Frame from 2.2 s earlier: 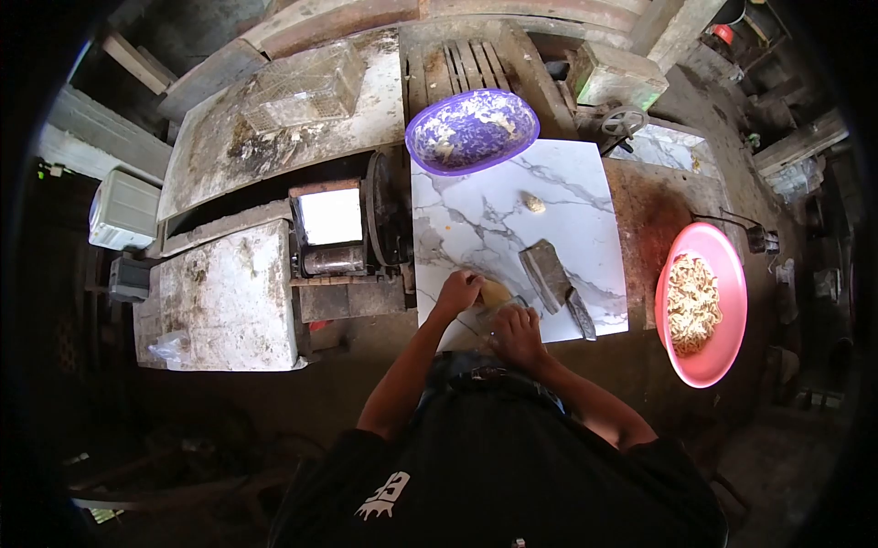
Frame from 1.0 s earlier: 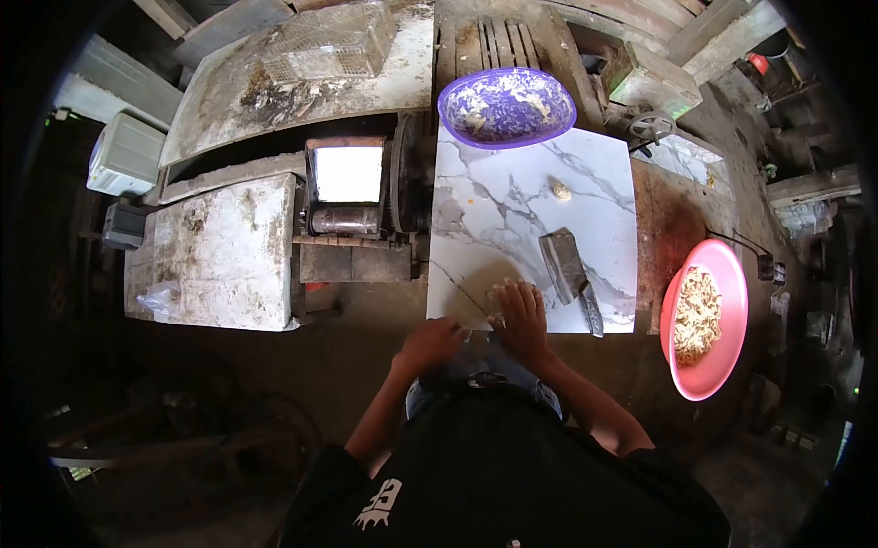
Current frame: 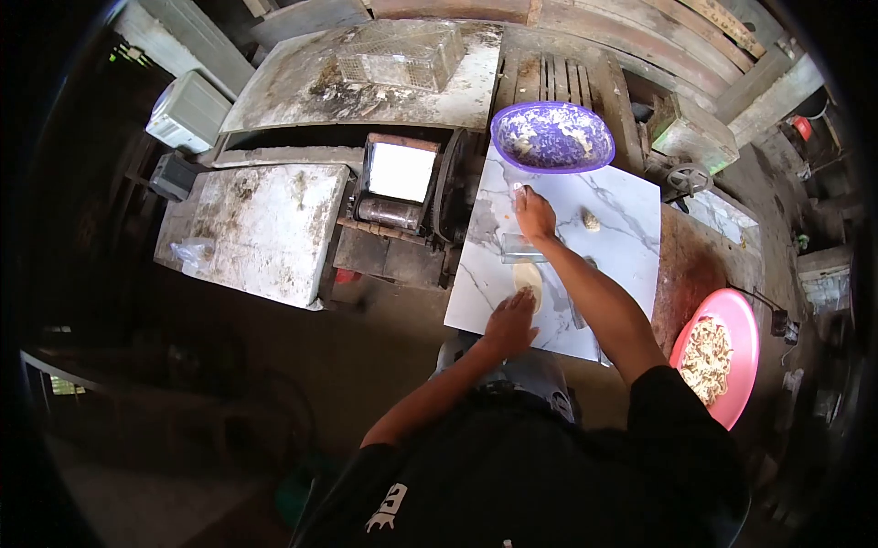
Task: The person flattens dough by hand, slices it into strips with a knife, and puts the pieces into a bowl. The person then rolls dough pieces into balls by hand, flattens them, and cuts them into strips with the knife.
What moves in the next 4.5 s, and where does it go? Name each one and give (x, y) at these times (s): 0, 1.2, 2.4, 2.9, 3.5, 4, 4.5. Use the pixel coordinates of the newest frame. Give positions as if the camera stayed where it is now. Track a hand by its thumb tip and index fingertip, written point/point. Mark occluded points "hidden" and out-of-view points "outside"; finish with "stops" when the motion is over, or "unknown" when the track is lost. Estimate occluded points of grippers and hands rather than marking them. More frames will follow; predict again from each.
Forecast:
clear drinking glass: (521, 248) (588, 210) (576, 210) stops
left hand: (536, 331)/(533, 296) (532, 315)/(532, 281) (527, 316)/(520, 282) (523, 303)/(520, 276) (522, 317)/(529, 286) (522, 329)/(521, 294) (548, 293)/(546, 261)
right hand: (514, 194)/(519, 196) (562, 219)/(593, 194) (550, 275)/(556, 256) (535, 312)/(549, 290) (525, 307)/(535, 285) (531, 290)/(539, 270) (588, 334)/(611, 322)

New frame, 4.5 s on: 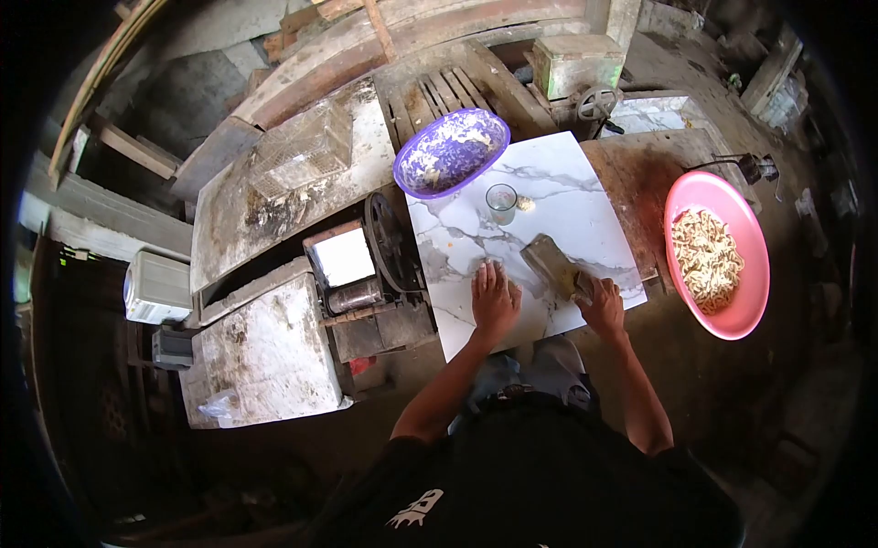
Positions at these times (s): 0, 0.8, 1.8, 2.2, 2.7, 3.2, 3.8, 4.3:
metal cleaver: (560, 271) (565, 270) (558, 289) (562, 303) (555, 299) (521, 294) (510, 287) (509, 289)
left hand: (519, 288)/(500, 263) (502, 264)/(478, 246) (503, 294)/(488, 265) (518, 338)/(506, 305) (516, 340)/(497, 307) (506, 312)/(492, 285) (503, 298)/(492, 277) (509, 302)/(506, 281)
right hand: (577, 301)/(592, 277) (577, 302)/(594, 278) (566, 325)/(572, 319) (571, 339)/(578, 331) (565, 334)/(573, 323) (537, 324)/(543, 311) (523, 321)/(528, 307) (519, 313)/(529, 307)

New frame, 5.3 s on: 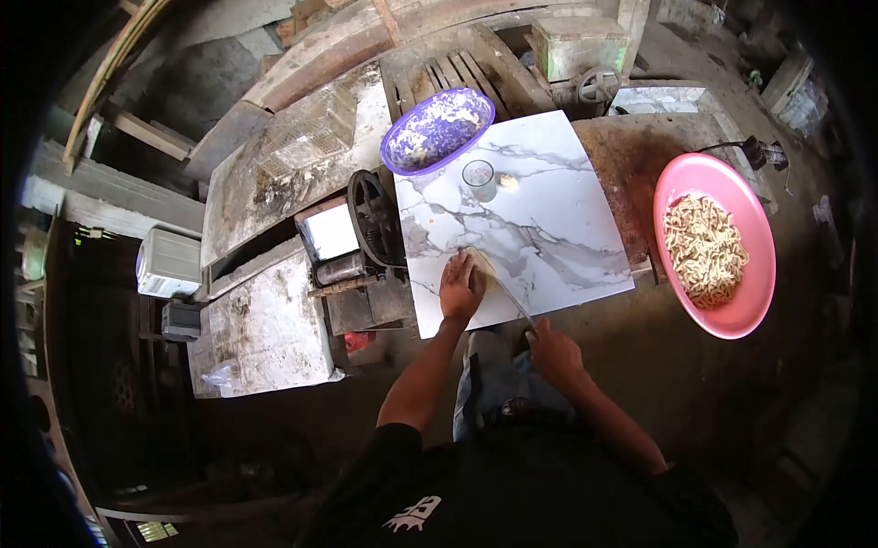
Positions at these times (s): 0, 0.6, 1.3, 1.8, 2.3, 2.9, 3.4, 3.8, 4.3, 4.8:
metal cleaver: (512, 299) (479, 265) (506, 296) (473, 263) (507, 296) (466, 262) (489, 282) (505, 301) (465, 262) (509, 306)
right hand: (529, 335)/(541, 330) (491, 291)/(503, 286) (521, 329)/(533, 323) (488, 287)/(498, 278) (523, 328)/(535, 322) (487, 293)/(498, 284) (511, 316)/(522, 308) (519, 330)/(531, 321) (484, 291)/(493, 283) (528, 341)/(541, 332)

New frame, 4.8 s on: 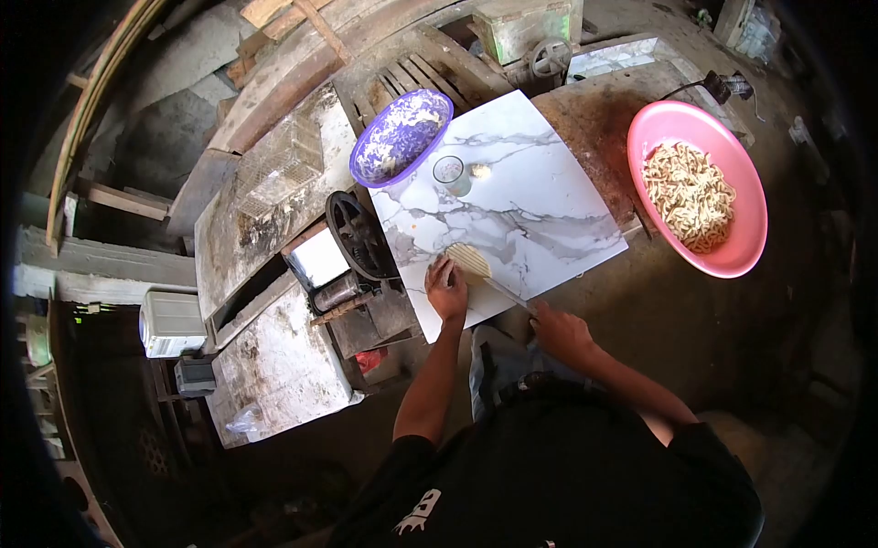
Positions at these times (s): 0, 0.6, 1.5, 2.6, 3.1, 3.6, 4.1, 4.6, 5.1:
metal cleaver: (506, 293) (456, 264) (469, 279) (470, 282) (484, 290) (475, 289) (475, 288) (550, 288) (528, 232)
left hand: (454, 267)/(452, 261) (457, 268)/(450, 264) (458, 274)/(452, 268) (458, 277)/(452, 273) (455, 279)/(451, 275) (460, 283)/(454, 278) (459, 285)/(452, 277) (460, 280)/(453, 274) (445, 276)/(442, 276)
right hand: (533, 323)/(543, 312) (479, 286)/(483, 274) (494, 305)/(501, 293) (493, 307)/(501, 295) (511, 317)/(519, 305) (503, 316)/(513, 305) (502, 313)/(511, 304) (566, 310)/(576, 308) (548, 243)/(554, 231)

